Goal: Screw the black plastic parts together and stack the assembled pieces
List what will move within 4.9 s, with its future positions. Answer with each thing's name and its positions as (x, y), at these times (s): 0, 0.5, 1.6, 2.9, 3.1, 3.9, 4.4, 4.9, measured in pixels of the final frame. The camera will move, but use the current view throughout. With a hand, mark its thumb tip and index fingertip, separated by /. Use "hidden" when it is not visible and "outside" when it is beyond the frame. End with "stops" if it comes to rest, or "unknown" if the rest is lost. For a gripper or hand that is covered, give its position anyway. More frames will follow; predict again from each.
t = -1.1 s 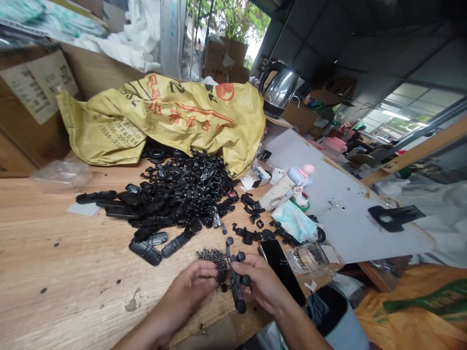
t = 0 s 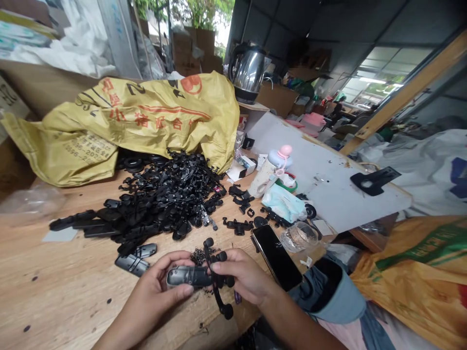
black plastic arm with round knobs: (217, 278) (213, 282) (201, 292) (208, 274) (207, 274) (207, 288) (192, 285) (186, 291)
black oblong plastic cover: (188, 277) (186, 285) (193, 288) (196, 270) (195, 270) (201, 284) (188, 283) (182, 290)
left hand: (194, 286)/(192, 257) (184, 270)/(193, 265) (193, 281)/(200, 263) (194, 268)/(206, 250) (194, 268)/(206, 251) (203, 282)/(213, 266) (201, 271)/(200, 267) (199, 274)/(196, 274)
right hand: (212, 268)/(206, 267) (209, 273)/(201, 271) (199, 282)/(196, 282) (202, 268)/(204, 265) (201, 270)/(205, 265) (204, 286)/(215, 273) (239, 271)/(232, 273) (239, 286)/(231, 282)

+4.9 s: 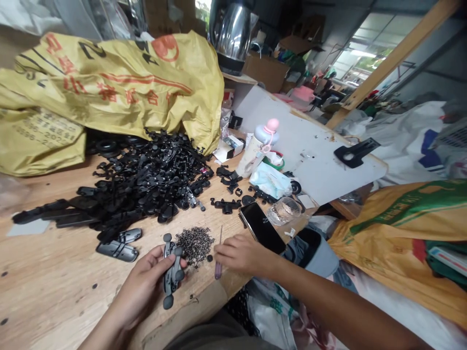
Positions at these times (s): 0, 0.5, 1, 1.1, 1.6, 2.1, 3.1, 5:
black plastic arm with round knobs: (171, 270) (176, 277) (178, 275) (176, 274) (178, 274) (178, 276) (164, 257) hidden
black oblong plastic cover: (168, 269) (172, 275) (174, 274) (173, 272) (175, 272) (175, 275) (160, 258) hidden
small purple-handled screwdriver: (218, 264) (225, 225) (198, 248) (206, 244) (200, 242) (203, 260) (224, 292) (223, 244)
left hand: (183, 253)/(180, 254) (184, 259)/(183, 259) (185, 259)/(185, 260) (184, 257)/(186, 258) (187, 257)/(187, 259) (192, 259)/(189, 264) (173, 245)/(168, 241) unknown
right hand: (226, 260)/(218, 257) (219, 231)/(220, 217) (194, 258)/(184, 255) (200, 250)/(194, 242) (199, 248)/(191, 245) (200, 261)/(191, 264) (208, 289)/(202, 280) (227, 250)/(222, 239)

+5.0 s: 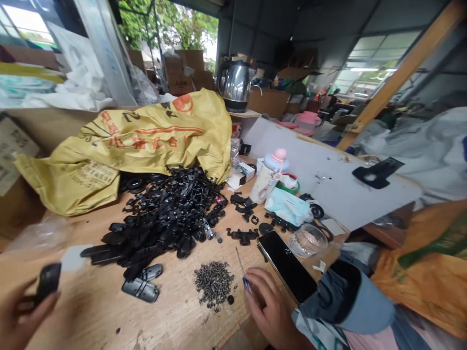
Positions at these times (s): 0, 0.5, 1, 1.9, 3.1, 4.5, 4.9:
small purple-handled screwdriver: (246, 282) (247, 293) (247, 293) (247, 293) (247, 293) hidden hidden
black plastic arm with round knobs: hidden hidden (216, 228) (201, 294) (218, 290) (219, 307) (225, 305)
black oblong plastic cover: hidden (113, 322) (113, 322) (113, 322) (113, 322) (176, 313) (163, 306)
right hand: (251, 290)/(244, 276) (220, 225)/(214, 222) (217, 232)/(217, 226) (199, 284)/(203, 292) (207, 280)/(216, 284) (211, 299)/(210, 298) (218, 297)/(216, 297)

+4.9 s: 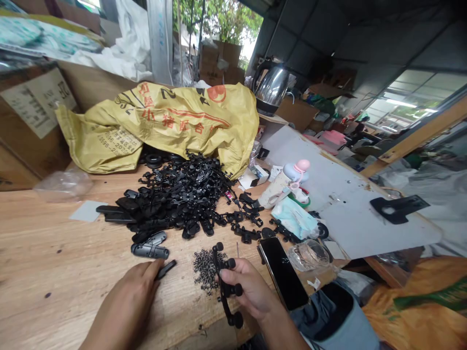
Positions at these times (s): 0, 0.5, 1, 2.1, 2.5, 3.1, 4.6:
black plastic arm with round knobs: (226, 284) (218, 283) (212, 285) (214, 288) (211, 286) (206, 289) (203, 292)
black oblong plastic cover: (163, 271) (198, 279) (199, 284) (199, 285) (199, 282) (201, 285) (201, 290)
left hand: (158, 278)/(167, 266) (197, 273)/(207, 261) (204, 287)/(209, 264) (201, 274)/(213, 262) (202, 274)/(213, 264) (206, 277)/(216, 271) (213, 276)/(215, 272)
right hand: (222, 275)/(218, 276) (213, 272)/(206, 272) (208, 274)/(205, 279) (209, 279)/(212, 285) (203, 283)/(210, 282) (199, 287)/(216, 275) (231, 280)/(230, 273)

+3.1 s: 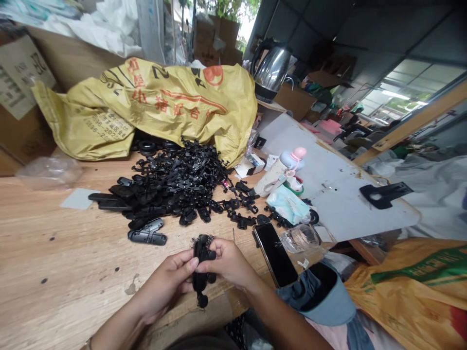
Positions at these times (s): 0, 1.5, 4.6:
right hand: (196, 269)/(212, 258) (227, 261)/(226, 254) (237, 213)/(231, 214)

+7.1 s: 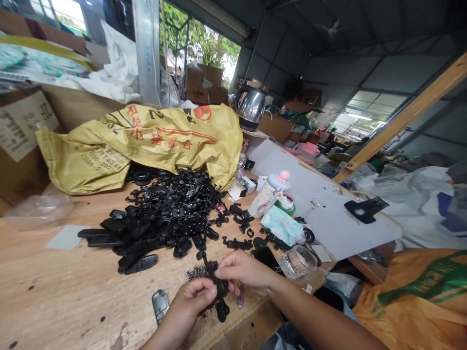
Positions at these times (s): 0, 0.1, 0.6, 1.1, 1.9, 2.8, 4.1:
black plastic arm with round knobs: (214, 285) (213, 290) (223, 284) (223, 283) (205, 297) (210, 296) (216, 281)
black oblong plastic cover: (161, 306) (161, 306) (167, 316) (197, 295) (196, 291) (196, 289) (182, 276)
left hand: (221, 289)/(223, 296) (221, 291)/(223, 300) (170, 304)/(163, 294) (197, 292)/(199, 278) (202, 293)/(205, 271) (200, 287)/(206, 267) (183, 270)/(193, 255)
right hand: (213, 277)/(222, 285) (213, 281)/(220, 285) (223, 275)/(230, 279) (220, 273)/(227, 278) (206, 281)/(214, 290) (208, 282)/(213, 291) (214, 266)/(215, 269)

